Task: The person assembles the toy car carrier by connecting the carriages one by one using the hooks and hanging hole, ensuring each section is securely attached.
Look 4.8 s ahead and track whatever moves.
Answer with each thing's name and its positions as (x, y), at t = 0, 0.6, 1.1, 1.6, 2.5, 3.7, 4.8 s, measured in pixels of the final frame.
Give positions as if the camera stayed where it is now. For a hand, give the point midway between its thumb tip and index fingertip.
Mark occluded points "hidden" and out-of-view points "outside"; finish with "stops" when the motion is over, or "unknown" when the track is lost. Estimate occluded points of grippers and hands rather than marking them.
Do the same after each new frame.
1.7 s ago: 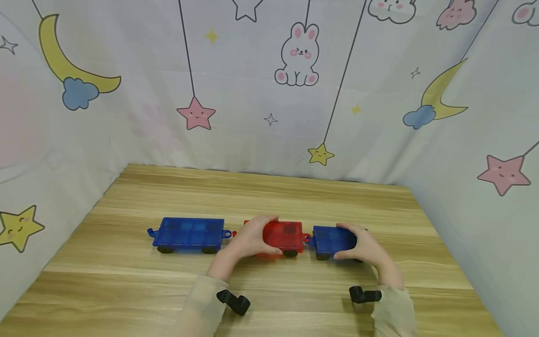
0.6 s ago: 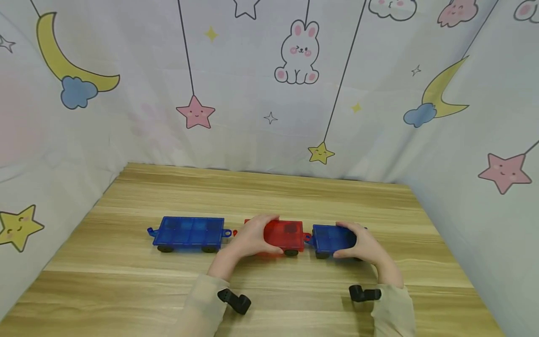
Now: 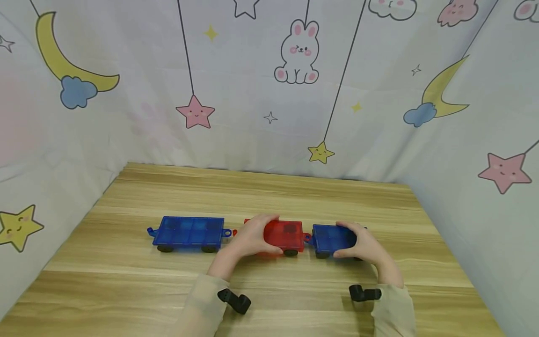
left hand: (277, 231) (277, 232) (277, 232) (277, 233) (259, 217) (214, 223) (212, 231)

